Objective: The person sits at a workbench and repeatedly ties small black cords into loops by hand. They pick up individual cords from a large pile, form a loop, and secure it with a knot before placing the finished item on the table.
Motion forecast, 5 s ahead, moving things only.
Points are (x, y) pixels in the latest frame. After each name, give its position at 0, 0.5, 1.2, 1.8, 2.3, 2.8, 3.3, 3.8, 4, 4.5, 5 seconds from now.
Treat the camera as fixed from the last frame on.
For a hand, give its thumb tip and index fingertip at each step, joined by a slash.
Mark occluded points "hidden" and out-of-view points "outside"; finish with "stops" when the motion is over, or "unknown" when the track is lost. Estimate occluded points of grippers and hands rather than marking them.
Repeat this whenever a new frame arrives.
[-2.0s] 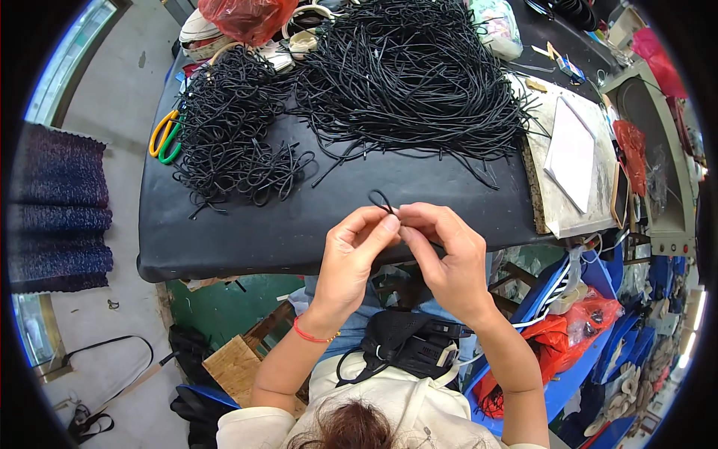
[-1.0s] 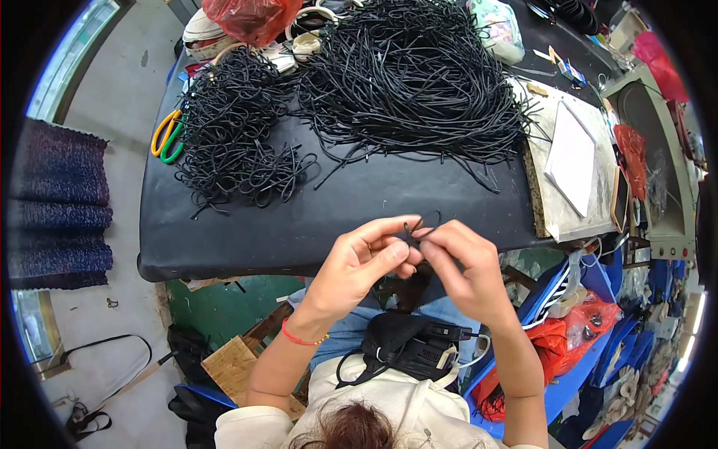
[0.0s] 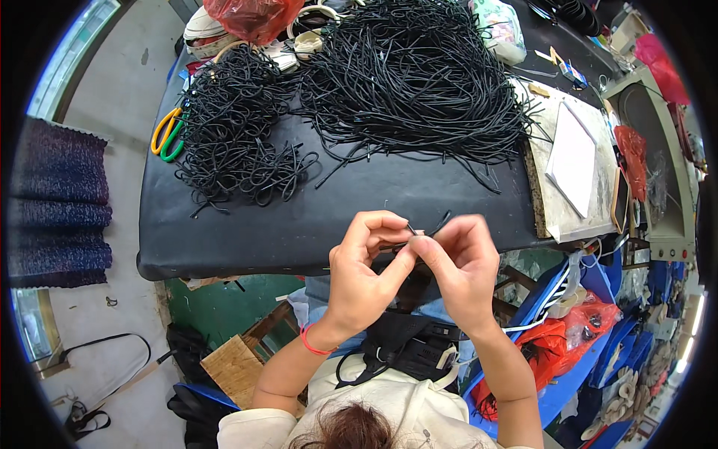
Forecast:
black cord: (417, 235) (428, 251) (428, 249) (425, 244) (420, 241) (410, 227) (424, 253) (418, 239) (428, 238) (437, 257) (426, 258)
left hand: (411, 249)/(400, 224) (421, 264)/(421, 253) (422, 264)/(436, 261) (419, 253)/(423, 251) (413, 245)/(413, 246) (404, 225)/(420, 220) (418, 254)/(423, 261) (412, 242)/(423, 240) (415, 242)/(425, 233) (437, 267)/(440, 258) (421, 262)/(425, 254)
right hand: (419, 242)/(429, 239) (434, 228)/(428, 231) (441, 225)/(437, 232) (442, 239)/(434, 237) (433, 258)/(422, 245) (438, 269)/(429, 257) (444, 230)/(432, 240) (461, 216)/(441, 214) (456, 234)/(440, 230) (443, 241)/(448, 253) (446, 243)/(435, 257)

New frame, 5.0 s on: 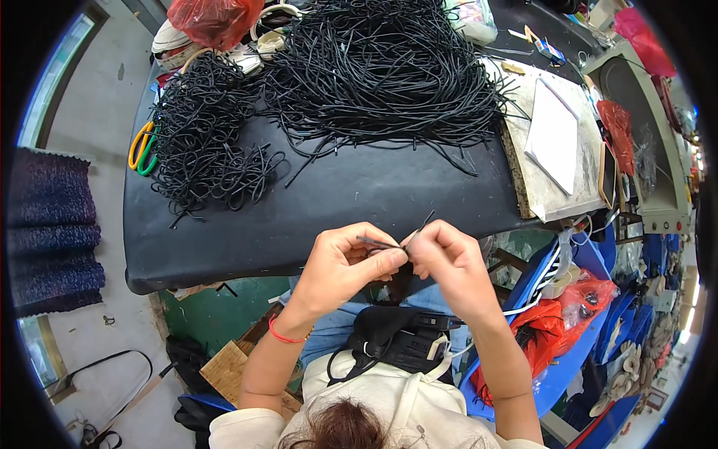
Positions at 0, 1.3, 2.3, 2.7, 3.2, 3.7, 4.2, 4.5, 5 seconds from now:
black cord: (403, 248) (388, 229) (276, 176) stops
black cord: hidden hidden (357, 208) (375, 174) (366, 197) (383, 214) (398, 226) (388, 225) (388, 223)
left hand: (397, 254)/(401, 244) (377, 232)/(381, 224) (344, 225)/(346, 205) (344, 223)/(354, 218) (360, 204)/(368, 197) (380, 223)/(387, 225) (387, 236)/(399, 217) (381, 232)/(389, 215) (384, 234)/(382, 220)
right hand: (420, 232)/(411, 246) (396, 237)/(391, 232) (385, 212)/(368, 200) (422, 173)/(418, 157) (388, 216)/(386, 196) (403, 222)/(402, 209) (419, 232)/(414, 220) (407, 258)/(393, 240) (398, 236)/(402, 236)

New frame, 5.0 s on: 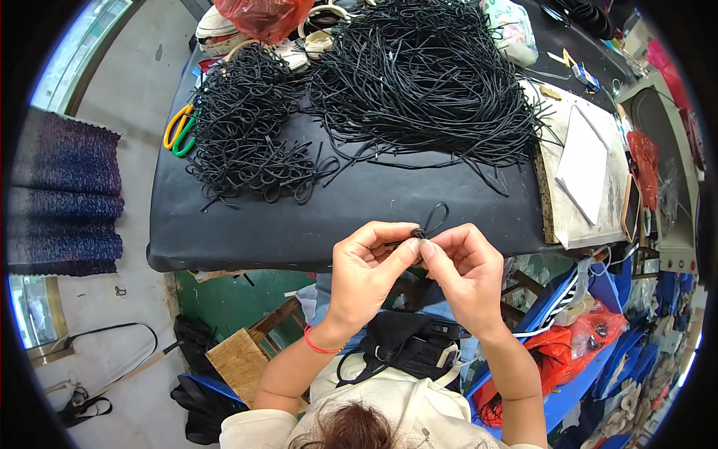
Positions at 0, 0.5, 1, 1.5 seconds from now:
black cord: (421, 233) (414, 257) (424, 268) (431, 259)
left hand: (415, 244)/(414, 230) (419, 262)/(417, 246) (420, 273)/(417, 260) (425, 269)/(431, 266)
right hand: (428, 247)/(432, 248) (425, 246)/(428, 240) (437, 235)/(438, 257) (439, 236)/(444, 257)

